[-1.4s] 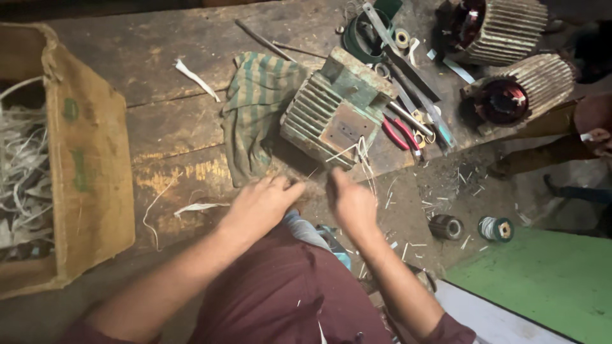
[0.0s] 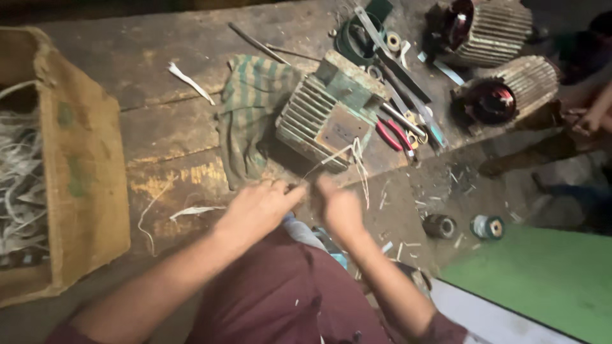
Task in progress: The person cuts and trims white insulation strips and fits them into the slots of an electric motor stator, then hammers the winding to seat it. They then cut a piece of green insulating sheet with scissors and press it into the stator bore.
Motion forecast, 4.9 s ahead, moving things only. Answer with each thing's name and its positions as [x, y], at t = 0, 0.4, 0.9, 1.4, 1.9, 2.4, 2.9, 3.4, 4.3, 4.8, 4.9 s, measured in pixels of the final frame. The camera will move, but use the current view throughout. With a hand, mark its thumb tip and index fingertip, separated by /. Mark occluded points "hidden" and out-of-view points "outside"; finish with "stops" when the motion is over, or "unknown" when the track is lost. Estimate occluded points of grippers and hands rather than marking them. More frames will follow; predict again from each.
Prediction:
thin metal scraping blade: hidden hidden hidden hidden hidden hidden hidden hidden hidden [334, 197] [352, 172]
left hand: [284, 200]/[296, 185] [294, 203]/[296, 199] [289, 202]/[296, 192] [286, 205]/[296, 193] [286, 201]/[290, 189] [290, 203]/[291, 194] [293, 191]/[305, 183] [286, 201]/[294, 194] [286, 201]/[295, 196] [302, 214]/[299, 218] [302, 206]/[305, 198]
right hand: [312, 197]/[315, 182] [313, 206]/[316, 193] [313, 198]/[318, 187] [314, 197]/[317, 186] [319, 186]/[328, 183] [316, 197]/[316, 183] [345, 183]/[348, 178] [319, 194]/[322, 183] [316, 197]/[324, 191] [325, 200]/[328, 186] [344, 184]/[351, 179]

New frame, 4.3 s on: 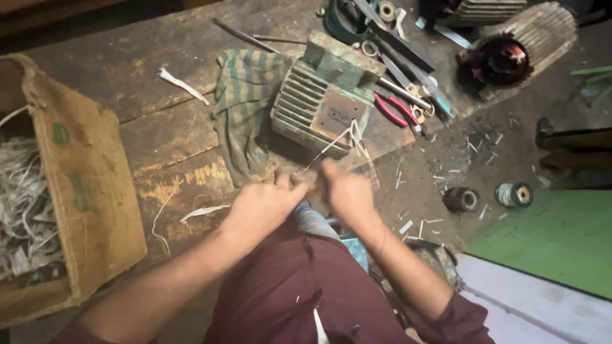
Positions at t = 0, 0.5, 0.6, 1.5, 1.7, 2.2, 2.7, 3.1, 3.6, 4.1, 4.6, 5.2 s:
green finned stator with white-wrapped winding: [325, 97] [325, 97] [325, 97] [325, 97] [325, 97] [325, 97] [325, 97] [325, 97] [325, 97] [325, 97] [333, 83] [328, 73]
green striped cloth: [246, 109] [246, 109] [246, 109] [246, 109] [246, 109] [246, 109] [246, 109] [246, 109] [246, 109] [253, 135] [231, 163] [220, 156]
thin metal scraping blade: hidden [324, 183] [339, 155] [354, 198] [352, 188] [346, 165] [335, 163] [373, 167] [389, 118] [392, 128] stops
left hand: [282, 192]/[291, 186] [302, 203]/[299, 207] [299, 195]/[302, 187] [331, 174]/[316, 161] [380, 143]/[347, 147] [320, 177]/[320, 179] [299, 196]/[293, 196] [267, 178]/[265, 171] [283, 78]/[258, 62] [299, 102]/[290, 76] [256, 145]/[234, 146] [397, 6]/outside
right hand: [314, 184]/[321, 178] [322, 186]/[324, 172] [339, 168]/[347, 162] [361, 216]/[356, 218] [467, 295]/[450, 296] [356, 191]/[365, 187] [325, 186]/[332, 181] [376, 174]/[378, 177] [410, 109]/[418, 94] [404, 72]/[414, 35] [367, 66]/[375, 34] [359, 64]/[363, 37]

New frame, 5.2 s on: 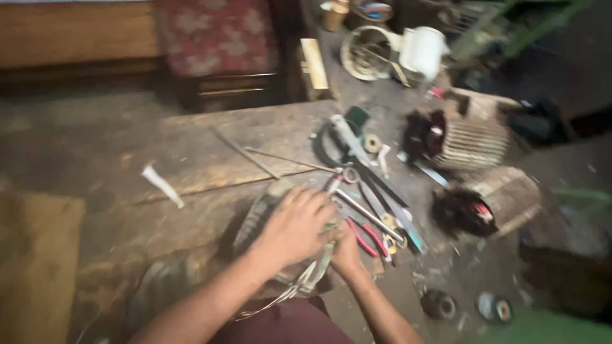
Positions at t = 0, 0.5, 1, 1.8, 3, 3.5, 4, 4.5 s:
green finned stator with white-wrapped winding: [285, 234] [202, 225] [229, 175] [203, 143] [202, 157] stops
green striped cloth: [164, 285] [164, 285] [164, 285] [164, 285] [260, 317] [255, 271] [247, 272] [253, 255]
left hand: [340, 232]/[333, 203] [165, 166]/[159, 151] [159, 91]/[154, 79] [92, 136]/[100, 127] outside/[192, 337] outside/[214, 309] [226, 314]/[214, 292] [298, 298]/[290, 284]
right hand: [312, 241]/[321, 216] [211, 198]/[200, 167] [226, 134]/[225, 116] [210, 93]/[205, 80] outside/[282, 327] [267, 324]/[284, 298] [276, 335]/[283, 310] [437, 287]/[438, 279]

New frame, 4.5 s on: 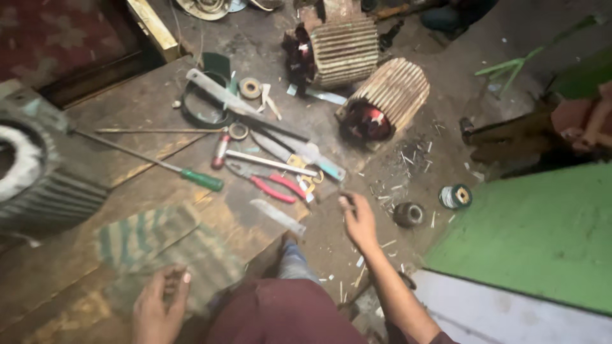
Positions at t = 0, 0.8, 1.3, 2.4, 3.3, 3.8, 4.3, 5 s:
rusty finned stator with copper winding: [384, 102] [392, 98] [395, 116] [384, 111] stops
left hand: [189, 274]/[179, 264] [415, 109]/[392, 107] [408, 73]/[386, 80] [443, 181]/[443, 182] [407, 165]/[408, 153] [475, 156]/[474, 143] [444, 171]/[440, 170] [441, 134]/[439, 130]
right hand: [341, 198]/[343, 190] [453, 48]/[426, 62] [460, 103]/[438, 100] [444, 145]/[430, 146] [420, 151]/[411, 147] [438, 183]/[438, 177] [447, 190]/[440, 183] [464, 169]/[449, 168]

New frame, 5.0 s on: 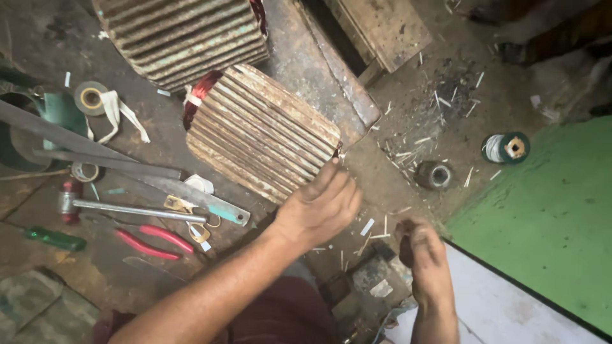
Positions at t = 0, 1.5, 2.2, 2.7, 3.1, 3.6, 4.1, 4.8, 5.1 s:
rusty finned stator with copper winding: [262, 134] [260, 133] [260, 131] [263, 129] [261, 127] [260, 127] [262, 128] [274, 134] [262, 135]
left hand: [346, 197]/[345, 189] [309, 176]/[307, 147] [302, 175]/[299, 147] [295, 176]/[293, 146] [285, 173]/[288, 142] [283, 172]/[285, 145] [287, 174]/[287, 146] [233, 156]/[209, 126] [184, 85]/[185, 102]
right hand: [418, 228]/[399, 217] [336, 188]/[319, 165] [329, 185]/[332, 185] [341, 189]/[344, 174] [331, 196]/[330, 187] [322, 187]/[324, 170] [343, 148]/[342, 142] [332, 191]/[330, 170] [310, 174]/[295, 161]

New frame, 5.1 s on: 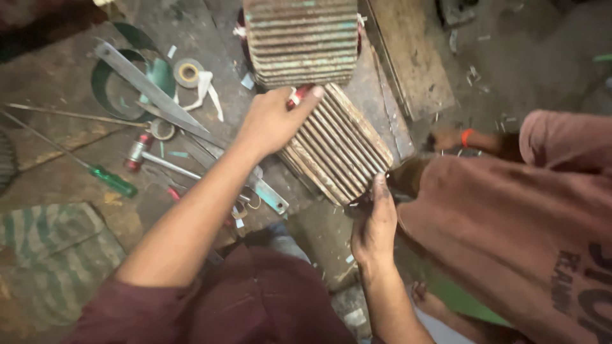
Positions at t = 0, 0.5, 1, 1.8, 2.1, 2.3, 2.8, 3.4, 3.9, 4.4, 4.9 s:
rusty finned stator with copper winding: [331, 143] [352, 161] [344, 248] [83, 323] outside outside [24, 272] outside outside outside [4, 296]
left hand: [315, 93]/[296, 103] [372, 130]/[335, 124] [349, 251]/[311, 228] outside outside outside outside outside outside outside outside
right hand: [380, 182]/[367, 169] [398, 188]/[382, 170] [395, 245]/[381, 222] outside/[65, 323] outside outside [53, 284]/[61, 276] outside outside outside outside

